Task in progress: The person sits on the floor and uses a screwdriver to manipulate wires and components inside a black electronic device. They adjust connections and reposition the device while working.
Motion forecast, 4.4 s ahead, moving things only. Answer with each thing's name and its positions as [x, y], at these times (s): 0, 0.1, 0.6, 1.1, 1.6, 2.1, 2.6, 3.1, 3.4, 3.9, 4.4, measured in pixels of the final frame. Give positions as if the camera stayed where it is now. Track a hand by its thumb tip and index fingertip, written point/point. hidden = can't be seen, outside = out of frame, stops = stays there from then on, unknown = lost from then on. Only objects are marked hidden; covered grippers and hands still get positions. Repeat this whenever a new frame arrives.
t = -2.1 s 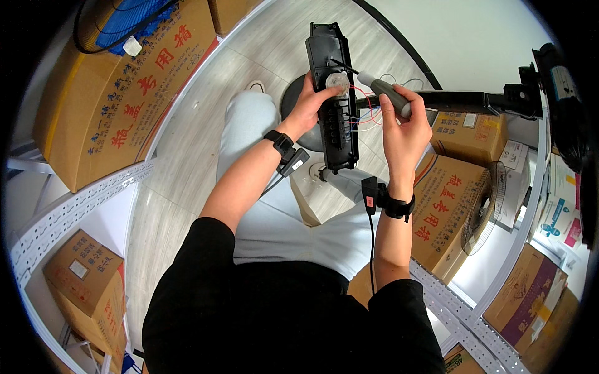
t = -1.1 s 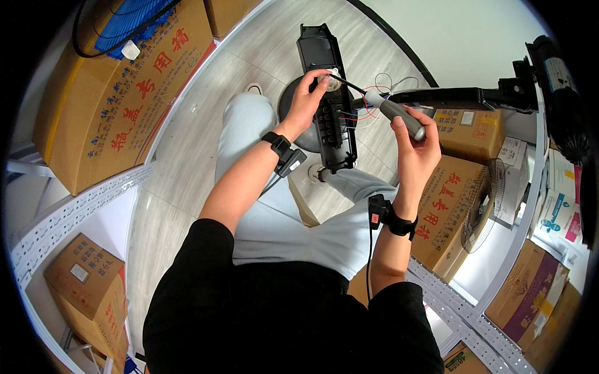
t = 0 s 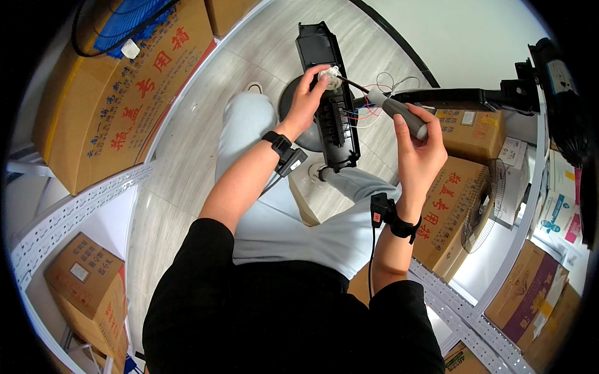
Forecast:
gray-handled screwdriver: [389, 106] [393, 113] [381, 119] [375, 116] [372, 117] [374, 116] [377, 115] stops
left hand: [325, 77]/[329, 69] [319, 73]/[326, 63] [322, 74]/[325, 59] [322, 75]/[327, 60] [324, 75]/[328, 61] [323, 75]/[328, 61] [322, 76]/[326, 61] [322, 75]/[325, 60] [324, 76]/[320, 55] [325, 76]/[321, 62] [324, 75]/[325, 71]
right hand: [398, 116]/[411, 109] [401, 121]/[414, 114] [387, 127]/[400, 119] [380, 117]/[399, 108] [377, 118]/[394, 109] [382, 117]/[389, 112] [388, 118]/[400, 109] [391, 117]/[401, 110] [387, 111]/[394, 109] [391, 121]/[409, 116] [390, 120]/[406, 114]

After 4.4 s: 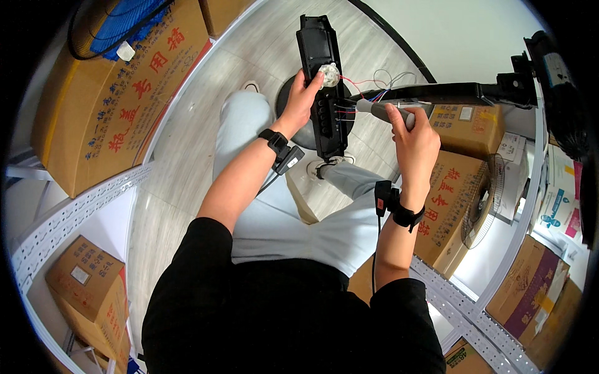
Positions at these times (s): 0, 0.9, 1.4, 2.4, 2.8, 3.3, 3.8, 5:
gray-handled screwdriver: [377, 109] [376, 111] [376, 110] [378, 108] [377, 109] [377, 110] [377, 110] [368, 86]
right hand: [387, 117]/[404, 110] [390, 110]/[404, 115] [394, 115]/[407, 112] [387, 109]/[401, 102] [391, 115]/[401, 113] [391, 116]/[405, 111] [386, 118]/[398, 107] [374, 97]/[388, 86]

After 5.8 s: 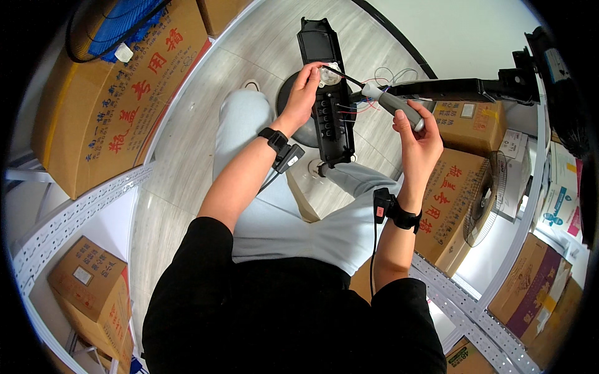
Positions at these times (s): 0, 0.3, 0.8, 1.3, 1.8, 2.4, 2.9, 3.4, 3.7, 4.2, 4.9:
gray-handled screwdriver: [387, 100] [385, 100] [386, 103] [383, 101] [375, 99] [389, 107] [391, 151] [388, 150] [382, 148] stops
black fan control housing with wires: [328, 93] [329, 92] [328, 93] [329, 93] [328, 94] [327, 91] [320, 84] stops
left hand: [318, 70]/[327, 65] [321, 71]/[328, 66] [318, 70]/[326, 68] [319, 72]/[328, 71] [322, 73]/[332, 72] [324, 72]/[324, 57] [322, 82]/[304, 46] stops
right hand: [398, 111]/[409, 102] [398, 111]/[408, 102] [396, 113]/[408, 104] [393, 115]/[405, 104] [385, 118]/[392, 103] [398, 123]/[410, 111] [403, 163]/[414, 151] [399, 160]/[409, 148] [391, 154]/[405, 147] [390, 148]/[406, 137] [392, 151]/[402, 139]

